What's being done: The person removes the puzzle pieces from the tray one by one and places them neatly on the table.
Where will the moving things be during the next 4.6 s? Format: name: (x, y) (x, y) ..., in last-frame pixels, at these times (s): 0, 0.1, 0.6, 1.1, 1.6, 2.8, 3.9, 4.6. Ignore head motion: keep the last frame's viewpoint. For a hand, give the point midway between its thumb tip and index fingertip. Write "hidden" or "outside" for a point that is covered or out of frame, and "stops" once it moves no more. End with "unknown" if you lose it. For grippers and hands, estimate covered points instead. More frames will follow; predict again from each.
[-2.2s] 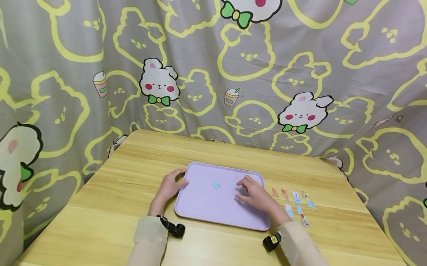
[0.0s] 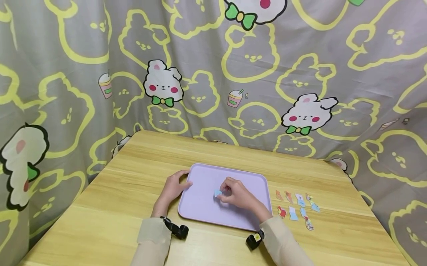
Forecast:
light blue puzzle piece: (218, 194) (218, 194) (221, 194) (227, 195) (238, 196) (265, 202) (288, 208) (302, 212)
right hand: (220, 196) (221, 196) (223, 196) (230, 198) (241, 200) (269, 205) (292, 214) (307, 217)

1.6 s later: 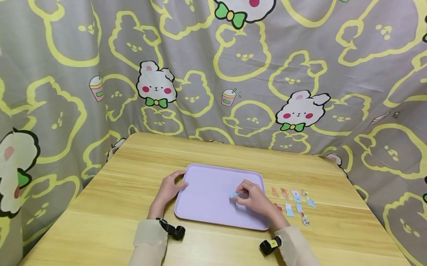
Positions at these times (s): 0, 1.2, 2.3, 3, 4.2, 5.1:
light blue puzzle piece: (234, 195) (260, 199) (283, 205) (298, 208) (313, 213) hidden
right hand: (236, 198) (265, 203) (287, 210) (302, 213) (318, 218) unknown

